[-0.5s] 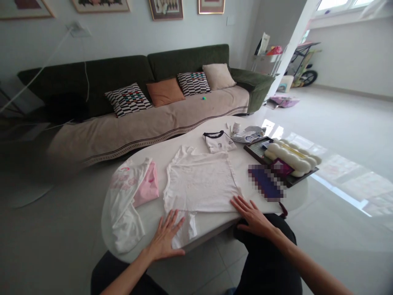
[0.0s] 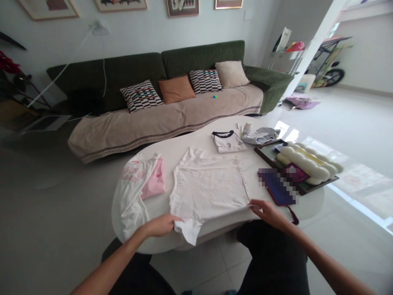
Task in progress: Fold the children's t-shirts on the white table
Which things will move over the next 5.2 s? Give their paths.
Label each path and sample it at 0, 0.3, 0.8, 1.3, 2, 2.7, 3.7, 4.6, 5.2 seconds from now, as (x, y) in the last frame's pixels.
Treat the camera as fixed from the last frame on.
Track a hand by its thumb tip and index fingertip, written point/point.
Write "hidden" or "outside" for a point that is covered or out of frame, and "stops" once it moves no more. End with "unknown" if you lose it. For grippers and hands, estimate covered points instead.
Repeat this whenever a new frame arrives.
white t-shirt with blue and yellow cartoon print: (208, 188) (209, 177) (209, 181) (209, 183) (209, 186) (211, 186) (212, 185) (212, 190) (213, 186)
left hand: (179, 225)/(187, 223) (181, 177)/(184, 185) (174, 200)/(174, 205) (169, 207)/(171, 210) (172, 212)/(171, 214) (175, 208)/(173, 209) (199, 202)/(192, 185) (187, 161)/(185, 158) (189, 171)/(192, 168)
right hand: (252, 207)/(248, 207) (242, 179)/(244, 186) (246, 188)/(248, 191) (249, 192)/(249, 190) (252, 198)/(251, 196) (253, 198)/(252, 195) (197, 197)/(196, 184) (235, 161)/(231, 156) (239, 166)/(235, 164)

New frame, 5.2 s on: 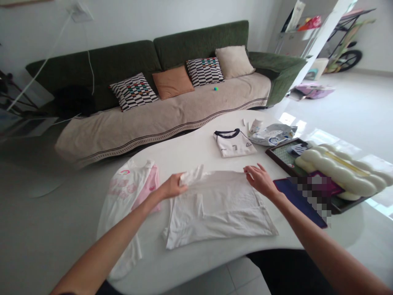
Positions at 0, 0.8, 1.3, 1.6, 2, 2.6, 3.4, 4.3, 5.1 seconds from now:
white t-shirt with blue and yellow cartoon print: (218, 205) (217, 213) (218, 205) (218, 205) (221, 210) (215, 214) (212, 213) (208, 187) (214, 187)
left hand: (187, 186)/(191, 182) (200, 207)/(196, 191) (204, 204)/(200, 186) (205, 189)/(203, 176) (211, 187)/(210, 175) (219, 198)/(214, 181) (198, 246)/(204, 249) (190, 177)/(185, 169) (199, 181)/(196, 179)
right hand: (250, 176)/(244, 173) (225, 196)/(221, 183) (250, 185)/(247, 176) (253, 189)/(251, 189) (264, 219)/(262, 217) (258, 256)/(252, 250) (243, 227)/(237, 227) (202, 186)/(203, 173) (194, 198)/(202, 181)

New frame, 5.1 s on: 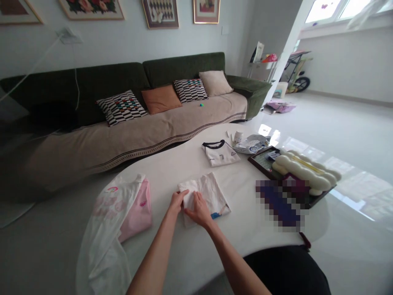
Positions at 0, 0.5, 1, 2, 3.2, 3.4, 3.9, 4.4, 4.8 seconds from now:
white t-shirt with blue and yellow cartoon print: (206, 197) (194, 197) (205, 198) (218, 144) (222, 154) stops
white t-shirt with pink print: (107, 229) (107, 229) (107, 229) (107, 229) (107, 229) (101, 237) (122, 226) (187, 246) (197, 270)
left hand: (190, 192)/(188, 191) (163, 179)/(166, 179) (185, 184)/(182, 185) (206, 150)/(202, 143) (153, 212)/(153, 204) (105, 256)/(101, 248) (148, 227)/(155, 231) (188, 263)/(184, 244) (201, 255)/(202, 252)
right hand: (187, 210)/(194, 192) (207, 184)/(202, 177) (212, 178)/(214, 177) (233, 144)/(232, 142) (218, 182)/(217, 174) (217, 219)/(214, 210) (178, 272)/(178, 235) (227, 271)/(224, 269) (221, 259)/(215, 242)

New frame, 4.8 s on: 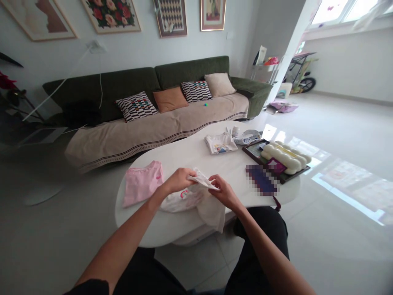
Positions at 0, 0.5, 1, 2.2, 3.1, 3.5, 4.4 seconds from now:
white t-shirt with pink print: (196, 197) (193, 159) (182, 136) (202, 175) (201, 178) (208, 177) (209, 172)
left hand: (198, 182)/(199, 183) (123, 132)/(121, 128) (125, 102)/(122, 103) (167, 171)/(166, 169) (158, 180)/(157, 179) (171, 163)/(172, 162) (175, 179)/(173, 179)
right hand: (210, 192)/(208, 185) (253, 139)/(247, 139) (233, 91)/(230, 93) (204, 227)/(194, 217) (224, 218)/(221, 217) (230, 195)/(232, 196) (240, 189)/(244, 193)

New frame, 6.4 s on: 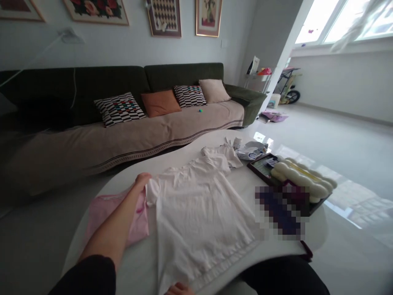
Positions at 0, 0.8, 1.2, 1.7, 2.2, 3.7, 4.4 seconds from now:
white t-shirt with pink print: (200, 221) (199, 214) (201, 213) (206, 222) (204, 211) (215, 212) (214, 210)
left hand: (154, 173)/(154, 173) (194, 280)/(198, 279) (189, 279)/(192, 283) (170, 224)/(172, 222) unknown
right hand: outside (250, 242)/(253, 248) (249, 240)/(251, 247) (239, 195)/(239, 199) (223, 156)/(226, 160) (205, 258)/(206, 259) (216, 253)/(212, 255)

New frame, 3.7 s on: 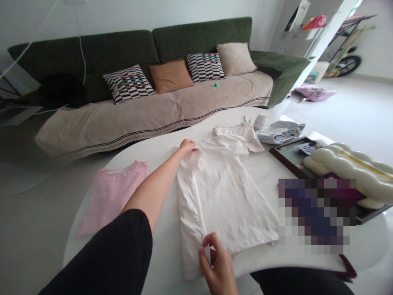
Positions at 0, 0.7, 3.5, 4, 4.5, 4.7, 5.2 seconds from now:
white t-shirt with pink print: (221, 201) (221, 198) (212, 211) (201, 219) (194, 222) (196, 222) (194, 226)
left hand: (197, 146)/(197, 145) (174, 148)/(175, 149) (192, 158)/(193, 154) (184, 158)/(187, 157) (181, 154)/(184, 154) (181, 157)/(181, 158) (181, 166)/(176, 151)
right hand: (204, 251)/(205, 253) (218, 248)/(212, 249) (222, 151)/(221, 149) (223, 221)/(222, 203) (234, 265)/(222, 255) (226, 280)/(209, 259) (222, 279)/(214, 279)

